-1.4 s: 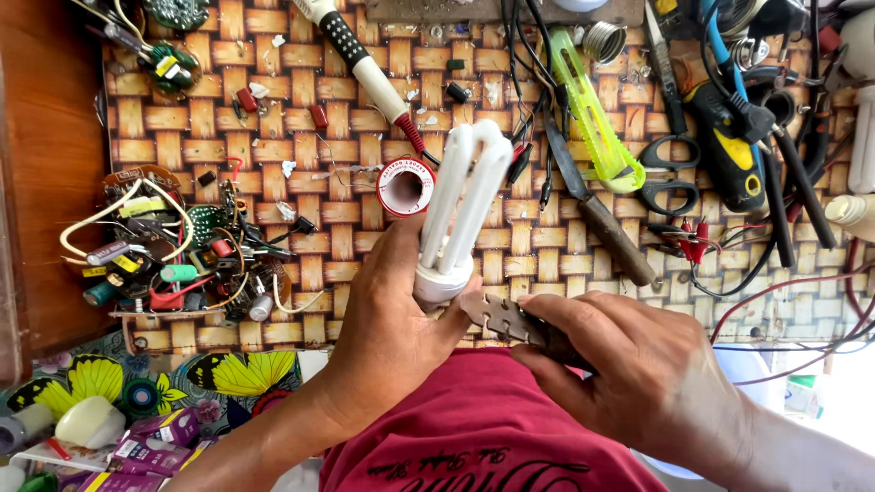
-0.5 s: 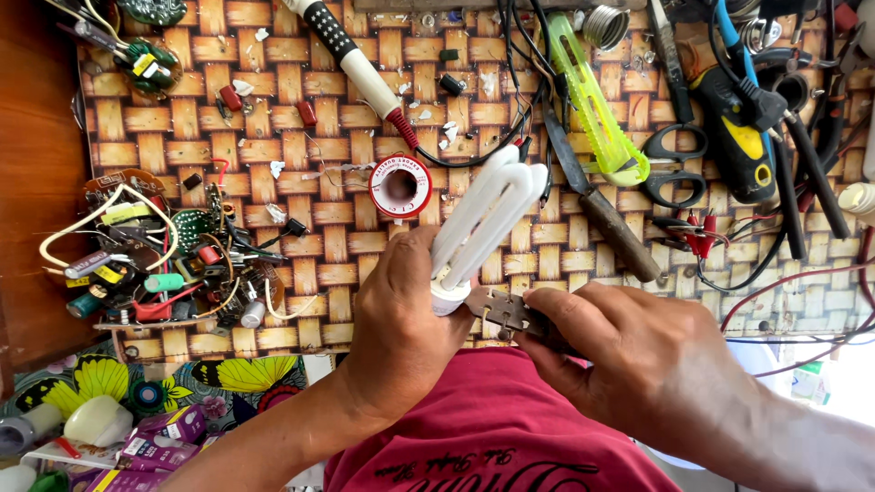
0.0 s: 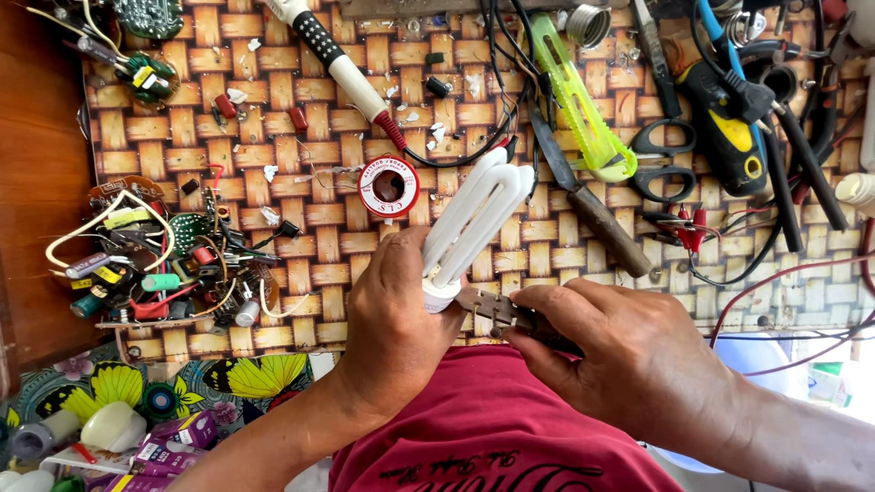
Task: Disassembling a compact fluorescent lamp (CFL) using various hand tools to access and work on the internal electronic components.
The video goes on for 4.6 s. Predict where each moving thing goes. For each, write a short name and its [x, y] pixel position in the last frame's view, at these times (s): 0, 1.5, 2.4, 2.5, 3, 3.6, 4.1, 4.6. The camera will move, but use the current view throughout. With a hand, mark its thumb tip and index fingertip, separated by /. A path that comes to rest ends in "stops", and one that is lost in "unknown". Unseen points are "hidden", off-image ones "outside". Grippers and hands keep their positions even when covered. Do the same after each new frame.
white CFL tube lamp with circuit board: [472, 230] [589, 195] [550, 213] [544, 227] [562, 253] [529, 322] [504, 355] [493, 375]
white plastic lamp base housing: [436, 299] [540, 252] [549, 156] [571, 170] [607, 216] [571, 305] [536, 351] [522, 373]
perforated metal pry tool with dark handle: [526, 318] hidden [673, 124] stops
left hand: [452, 267]/[429, 233] [599, 269]/[582, 209] [582, 223]/[534, 120] [599, 241]/[547, 133] [617, 259]/[566, 183] [572, 334]/[521, 257] [540, 361]/[489, 315] [524, 371]/[476, 332]
right hand: [515, 340]/[518, 298] [594, 214]/[614, 186] [605, 245]/[624, 169] [663, 265]/[661, 146] [589, 283]/[597, 169] [557, 394]/[573, 255] [577, 410]/[576, 317] [619, 409]/[563, 337]

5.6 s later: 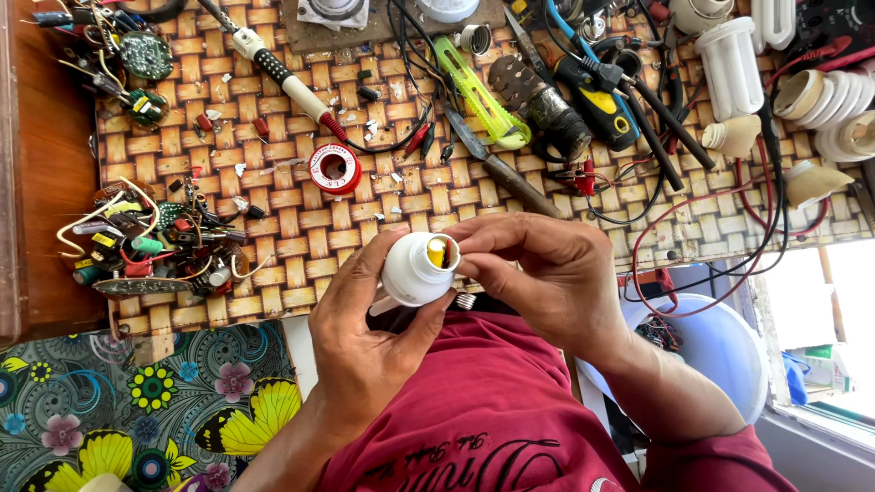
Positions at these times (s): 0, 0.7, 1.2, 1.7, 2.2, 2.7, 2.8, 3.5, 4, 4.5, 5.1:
white CFL tube lamp with circuit board: [403, 277] [398, 262] [403, 238] [432, 226] [410, 259] [388, 278] [387, 277] [387, 284] [386, 282] [389, 277] [406, 261]
white plastic lamp base housing: [420, 267] [406, 236] [392, 193] [422, 177] [416, 210] [407, 226] [406, 226] [412, 230] [408, 229] [411, 227] [424, 233]
knife with wooden handle: [499, 168] [499, 168] [499, 168] [499, 168] [517, 169] [494, 211] [498, 213] [487, 217] [484, 219] [477, 213] [481, 211]
left hand: [448, 293]/[399, 235] [435, 278]/[400, 209] [400, 217]/[401, 180] [438, 196]/[434, 156] [414, 225]/[422, 182] [403, 230]/[415, 208] [403, 230]/[416, 213] [417, 236]/[424, 218] [412, 234]/[424, 215] [408, 240]/[424, 207] [451, 267]/[419, 197]
right hand: [460, 270]/[457, 255] [545, 146]/[535, 149] [682, 55]/[670, 54] [595, 124]/[591, 120] [504, 179]/[500, 136] [479, 205]/[439, 185] [489, 202]/[438, 189] [478, 219]/[424, 197] [466, 232]/[419, 195] [467, 224]/[419, 183] [419, 260]/[424, 185]

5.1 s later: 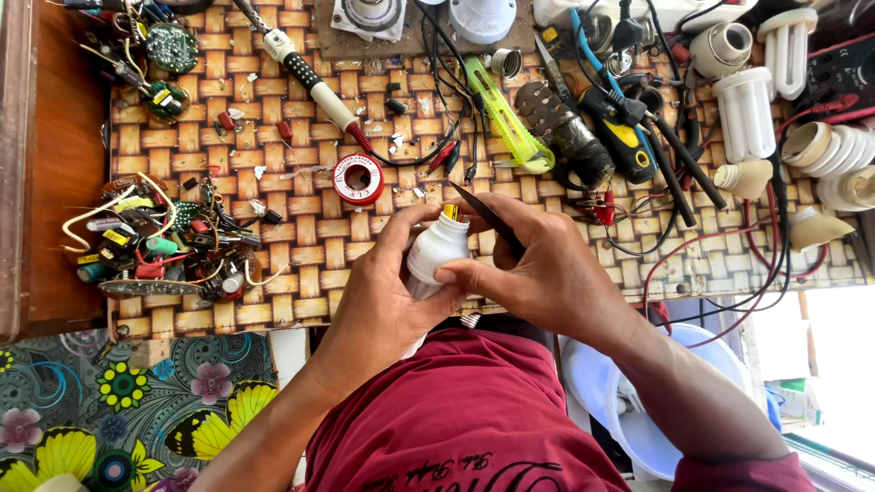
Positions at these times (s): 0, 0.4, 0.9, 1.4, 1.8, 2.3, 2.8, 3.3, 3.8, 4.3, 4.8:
white CFL tube lamp with circuit board: [427, 277] [432, 273] [435, 274] [424, 272] [414, 263] [366, 215] [416, 209] [466, 199] [437, 195] [451, 198] [522, 189]
white plastic lamp base housing: [439, 247] [453, 247] [460, 244] [602, 113] [593, 93] [610, 64] stops
perforated metal pry tool with dark handle: [565, 135] [565, 135] [565, 135] [565, 135] [565, 135] [565, 135] [565, 135] [565, 135] [555, 159] [546, 164] [546, 164]
knife with wooden handle: [506, 232] [518, 226] [513, 231] [647, 121] [543, 172] [447, 219] [472, 221] [510, 228] stops
left hand: [471, 286]/[443, 213] [484, 290]/[453, 216] [480, 285]/[457, 214] [474, 302]/[430, 238] [447, 304]/[426, 224] [398, 249]/[372, 183] [419, 214]/[406, 160] [475, 187]/[462, 146] [450, 192]/[438, 147] [465, 200]/[447, 152] [542, 203]/[530, 152]
right hand: [441, 277]/[450, 202] [459, 276]/[473, 219] [449, 285]/[459, 221] [575, 144]/[619, 80] [604, 138]/[602, 84] [465, 225]/[448, 175] [502, 203]/[505, 167] [627, 136]/[637, 111] [550, 176]/[578, 126] [662, 120]/[654, 103] [676, 73]/[645, 58]

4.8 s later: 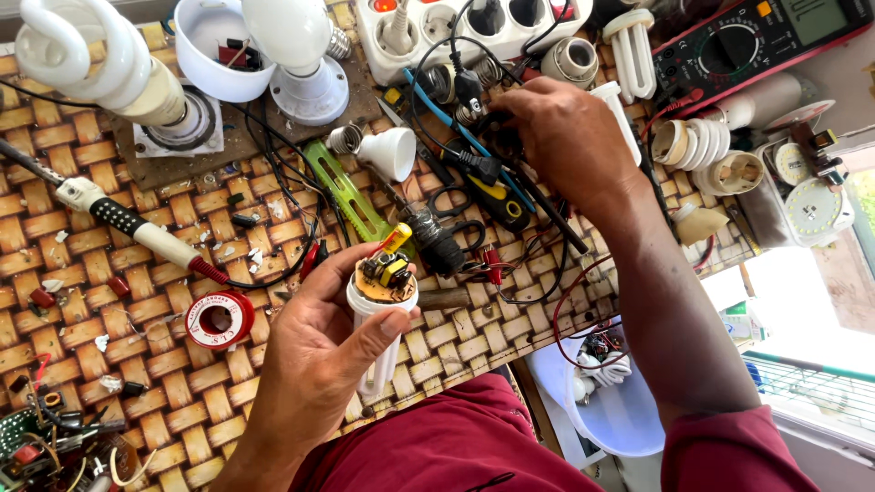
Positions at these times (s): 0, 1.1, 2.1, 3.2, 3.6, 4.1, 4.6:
white CFL tube lamp with circuit board: [381, 301] [320, 355] [256, 349] [278, 377] [287, 395] [302, 401] [302, 404]
needle-nose pliers with black handles: [503, 120] [532, 151] [481, 159] [458, 277] [406, 348] [391, 372] [393, 374]
left hand: [402, 318]/[385, 251] [354, 382]/[326, 298] [309, 362]/[263, 304] [321, 382]/[275, 337] [323, 392]/[276, 353] [327, 404]/[276, 355] [325, 408]/[282, 361]
right hand: [523, 110]/[489, 100] [567, 145]/[590, 139] [514, 184]/[509, 161] [487, 315]/[474, 344] [394, 366]/[427, 350] [385, 385]/[404, 368] [390, 387]/[415, 368]

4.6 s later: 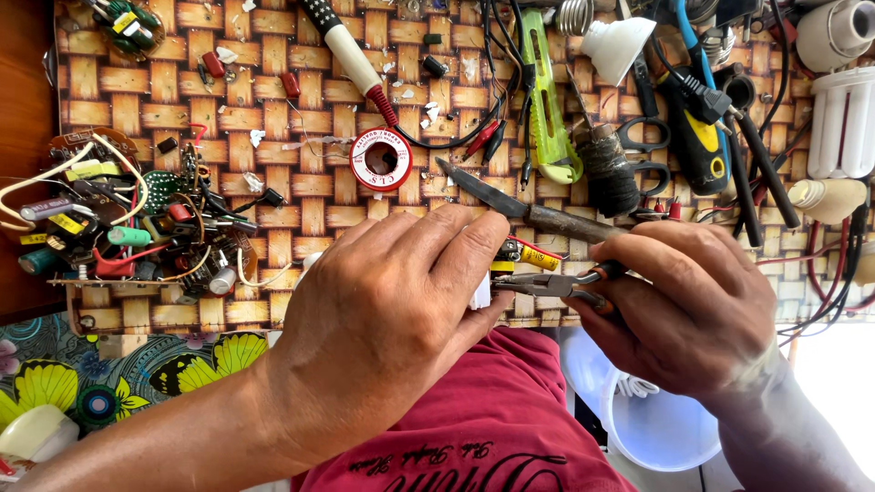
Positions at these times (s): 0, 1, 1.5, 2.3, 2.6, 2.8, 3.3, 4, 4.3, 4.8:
white CFL tube lamp with circuit board: [489, 276] [426, 265] [443, 228] [446, 197] [449, 202] [450, 201] [433, 235] [428, 252] [451, 232] [455, 213]
needle-nose pliers with black handles: [577, 286] [586, 245] [534, 242] [526, 237] [526, 237] [525, 238] [535, 240] [559, 249] [550, 249] [546, 232]
left hand: [500, 291]/[499, 220] [464, 296]/[442, 224] [483, 255]/[442, 173] [485, 226]/[442, 156] [487, 230]/[444, 158] [484, 229]/[442, 158] [479, 260]/[450, 202] [486, 278]/[458, 219] [506, 255]/[472, 178] [476, 217]/[457, 160]
right hand: [576, 296]/[602, 289] [578, 247]/[613, 239] [523, 250]/[546, 233] [514, 249]/[538, 234] [517, 250]/[543, 239] [522, 248]/[545, 240] [558, 240]/[550, 196] [544, 213]/[565, 192] [563, 261]/[589, 248] [550, 238]/[582, 227]

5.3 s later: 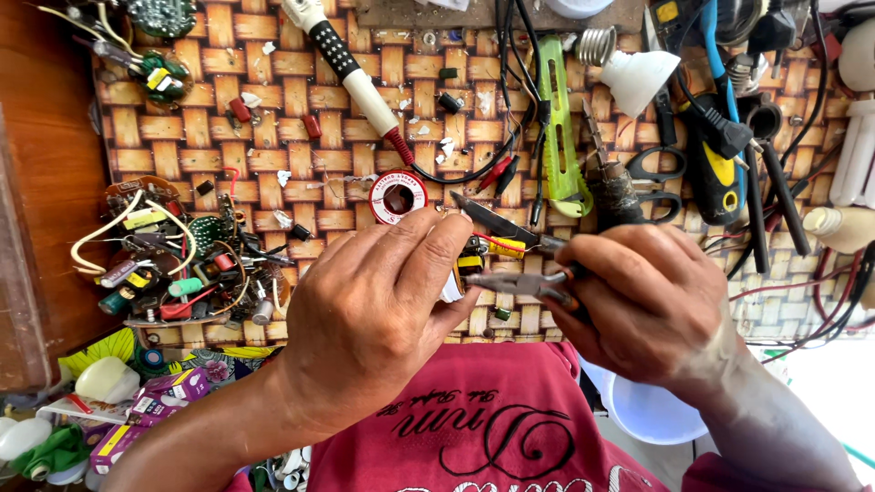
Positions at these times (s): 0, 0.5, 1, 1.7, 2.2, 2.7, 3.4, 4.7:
white CFL tube lamp with circuit board: [459, 271] [450, 258] [466, 261] [470, 258] [471, 254] [471, 253] [466, 260] [462, 276]
needle-nose pliers with black handles: [547, 284] [547, 272] [552, 250] [551, 268] [550, 269] [544, 269] [554, 276] [560, 291]
left hand: [477, 279]/[464, 224] [476, 265]/[450, 212] [485, 263]/[465, 210] [501, 268]/[469, 213] [486, 257]/[466, 206] [493, 264]/[467, 209] [484, 269]/[466, 222] [488, 290]/[475, 235]
right hand: [543, 296]/[571, 283] [547, 281]/[574, 275] [546, 254]/[573, 260] [547, 284]/[560, 272] [544, 286]/[559, 276] [534, 285]/[555, 284] [543, 288]/[579, 283] [553, 307]/[574, 296]

